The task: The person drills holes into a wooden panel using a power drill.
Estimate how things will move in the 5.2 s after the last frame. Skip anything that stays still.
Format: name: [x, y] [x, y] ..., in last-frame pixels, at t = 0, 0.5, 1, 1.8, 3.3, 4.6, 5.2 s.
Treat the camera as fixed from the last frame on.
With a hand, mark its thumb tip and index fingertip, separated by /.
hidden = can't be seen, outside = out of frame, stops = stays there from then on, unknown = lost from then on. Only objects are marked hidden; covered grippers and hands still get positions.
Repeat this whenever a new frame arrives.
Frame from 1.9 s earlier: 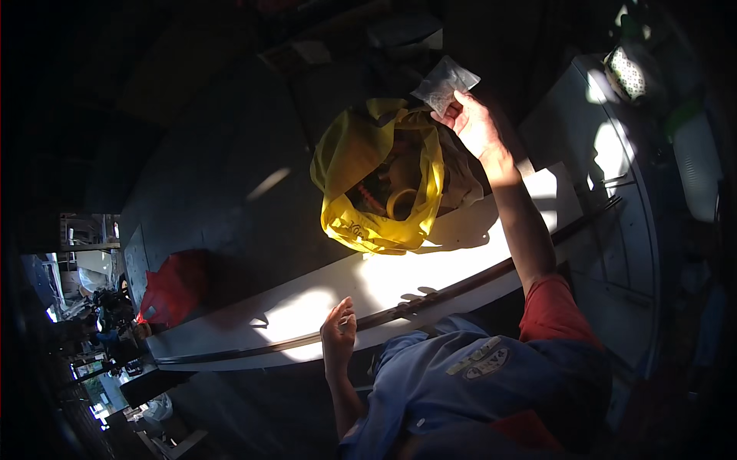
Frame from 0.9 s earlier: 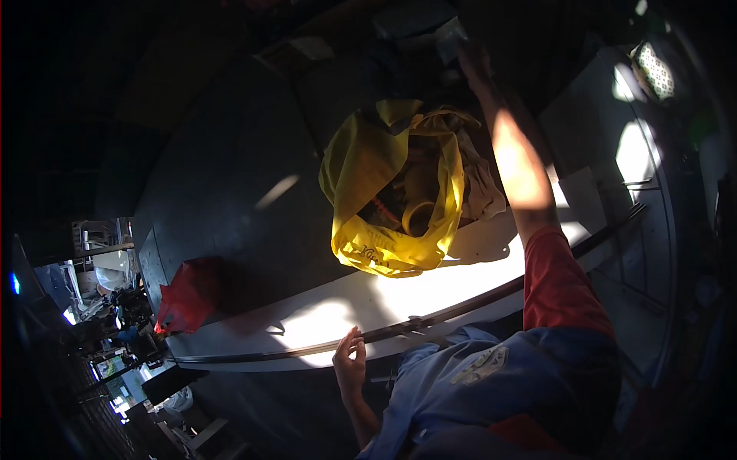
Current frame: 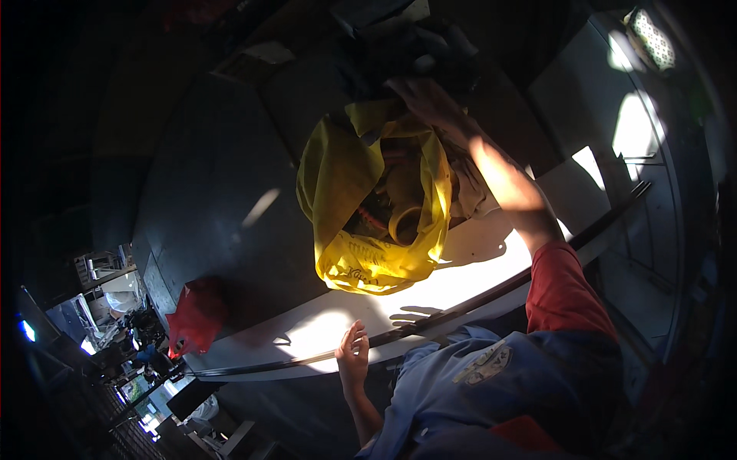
small clear zip bag of screws: hidden [425, 46] [307, 289] [297, 444] outside outside outside
left hand: [364, 339]/[359, 323] [370, 336]/[366, 320] [334, 360]/[319, 338] [302, 454]/[296, 450] outside outside outside
right hand: [395, 100]/[384, 86] [413, 86]/[412, 80] [291, 276]/[288, 278] [291, 439]/[296, 437] outside outside outside

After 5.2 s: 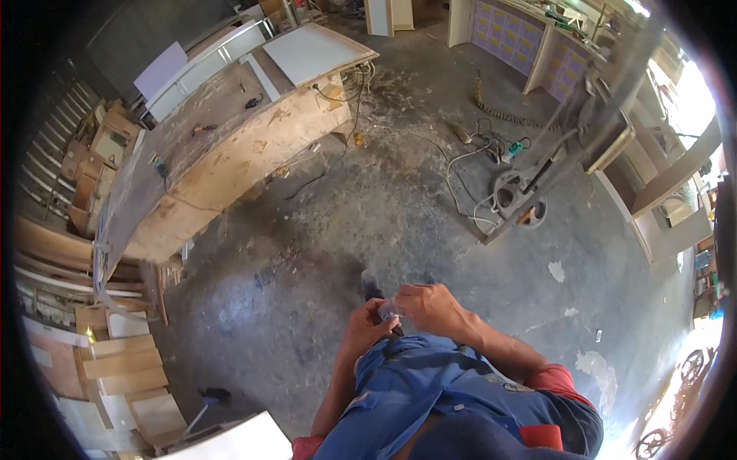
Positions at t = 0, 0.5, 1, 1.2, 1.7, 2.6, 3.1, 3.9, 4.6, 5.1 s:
small clear zip bag of screws: [389, 310] [401, 116] [420, 41] [422, 31] [448, 11] [480, 5] outside [483, 5] outside outside
teal cordless drill: hidden hidden hidden [557, 20] [557, 20] [557, 20] [557, 20] outside outside outside
left hand: [396, 319]/[393, 302] [403, 146]/[410, 135] [422, 64]/[423, 58] [422, 50]/[423, 48] [448, 24]/[452, 26] [480, 13]/[480, 14] [483, 5]/[483, 5] [487, 12]/[486, 14] [432, 0]/[432, 2] outside/[399, 0]
right hand: [403, 313]/[401, 309] [411, 138]/[411, 135] [424, 54]/[425, 54] [426, 41]/[426, 41] [451, 22]/[452, 22] [486, 11]/[487, 11] [546, 23]/[548, 22] [547, 16]/[547, 13] outside outside

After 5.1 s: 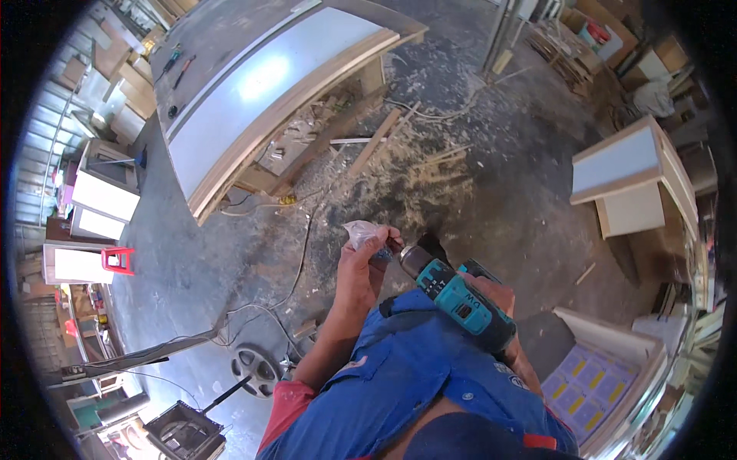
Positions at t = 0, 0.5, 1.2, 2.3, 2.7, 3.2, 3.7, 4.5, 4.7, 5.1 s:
small clear zip bag of screws: [364, 236] [380, 79] outside [326, 33] stops
teal cordless drill: [461, 299] [471, 93] [434, 44] [411, 5] [416, 10] [407, 7] [399, 5] [390, 6] stops
left hand: [375, 230]/[386, 229] [385, 88]/[395, 91] [378, 7]/[389, 12] [372, 56]/[361, 51] [370, 55]/[364, 51] [376, 45]/[373, 46] [372, 45]/[372, 41] [385, 39]/[382, 38] [385, 39]/[382, 38] [380, 41]/[374, 33]
right hand: [455, 302]/[456, 270] [468, 134]/[459, 105] [435, 70]/[443, 68] [425, 19]/[415, 18] [427, 22]/[423, 21] [413, 15]/[410, 16] [407, 11]/[401, 11] [397, 8]/[392, 8] stops

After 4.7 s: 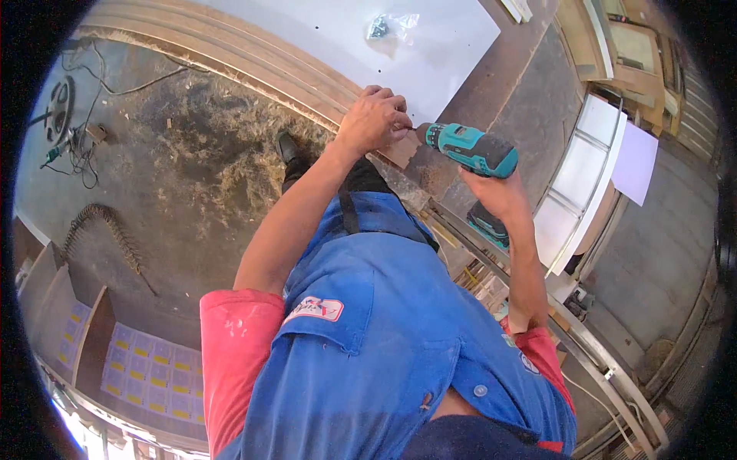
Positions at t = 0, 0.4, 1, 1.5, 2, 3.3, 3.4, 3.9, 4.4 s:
teal cordless drill: [472, 149] [469, 154] [468, 156] [471, 155] [468, 155] [468, 160] stops
left hand: [402, 131]/[405, 126] [397, 122]/[414, 112] [399, 123]/[413, 115] [406, 121]/[416, 111] [401, 119]/[417, 83] stops
right hand: [462, 166]/[465, 150] [461, 168]/[463, 158] [462, 174]/[467, 164] [460, 174]/[465, 162] [454, 170]/[458, 157] [461, 184]/[471, 170] [463, 186]/[475, 171] [466, 195]/[478, 157] [466, 196]/[479, 151]

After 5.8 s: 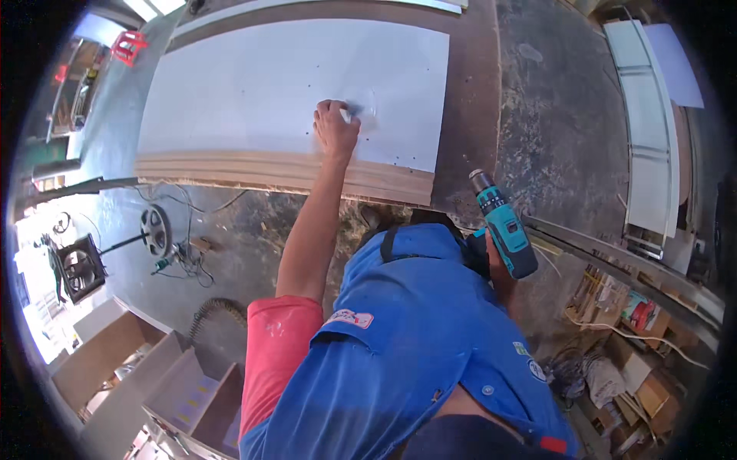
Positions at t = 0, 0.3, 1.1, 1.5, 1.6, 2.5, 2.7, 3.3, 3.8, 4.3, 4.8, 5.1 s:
small clear zip bag of screws: [357, 113] [347, 112] [353, 113] [356, 116] [354, 114] [346, 115] [350, 113] [341, 114] stops
teal cordless drill: [504, 230] [494, 230] [479, 235] [478, 235] [478, 234] [477, 234] [478, 234] [454, 245] [437, 258] [439, 235] [456, 233] [457, 228]
left hand: [351, 117]/[342, 104] [339, 116]/[337, 105] [349, 111]/[350, 105] [355, 115]/[358, 108] [356, 115]/[357, 108] [353, 108]/[353, 105] [344, 105]/[343, 101] [358, 203]/[364, 202] [359, 212]/[367, 214] [354, 200]/[364, 204] [363, 201]/[373, 202] [370, 195]/[380, 195]
right hand: [493, 231]/[493, 232] [484, 236]/[485, 235] [478, 239]/[480, 235] [476, 240]/[479, 235] [476, 240]/[479, 234] [474, 241]/[478, 231] [474, 244]/[478, 233] [451, 255]/[453, 237] [437, 264]/[433, 245] [442, 242]/[435, 223] [451, 239]/[447, 222] [455, 233]/[453, 218]

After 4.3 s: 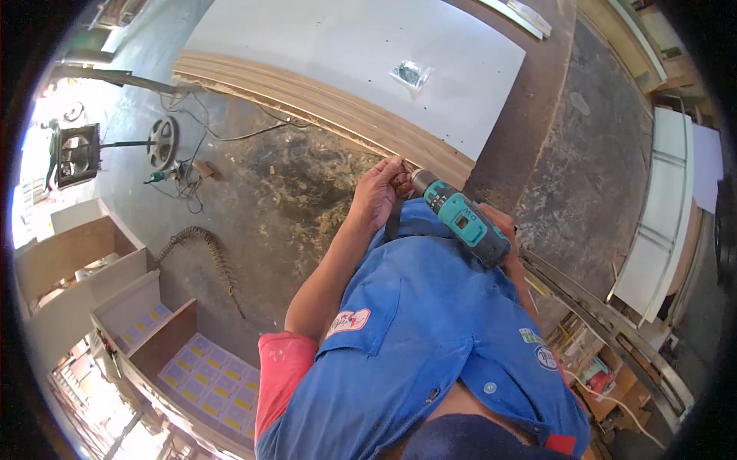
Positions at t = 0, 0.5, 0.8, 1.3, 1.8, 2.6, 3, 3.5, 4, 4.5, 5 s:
teal cordless drill: [464, 220] [480, 223] [481, 221] [502, 214] [510, 208] [513, 216] [510, 221] [509, 217] [509, 210] [498, 194] [502, 193]
small metal screw: [402, 161] [415, 164] [420, 161] [450, 145] [450, 147] [462, 165] [456, 175] [449, 183] [445, 179] [446, 178] [451, 178]
left hand: [395, 157]/[402, 164] [405, 159]/[414, 164] [413, 157]/[422, 160] [397, 167]/[394, 144] [388, 153]/[397, 134] [419, 193]/[432, 159] [429, 186]/[436, 166] [441, 177]/[446, 169] [444, 174]/[445, 169] [451, 183]/[454, 178] [450, 185]/[459, 178]
right hand: [464, 227]/[463, 207] [473, 228]/[476, 209] [476, 224]/[481, 209] [488, 227]/[491, 214] [498, 223]/[498, 211] [500, 232]/[508, 226] [498, 241]/[508, 232] [498, 234]/[503, 224] [499, 229]/[508, 221] [494, 211]/[500, 200] [502, 215]/[511, 198]

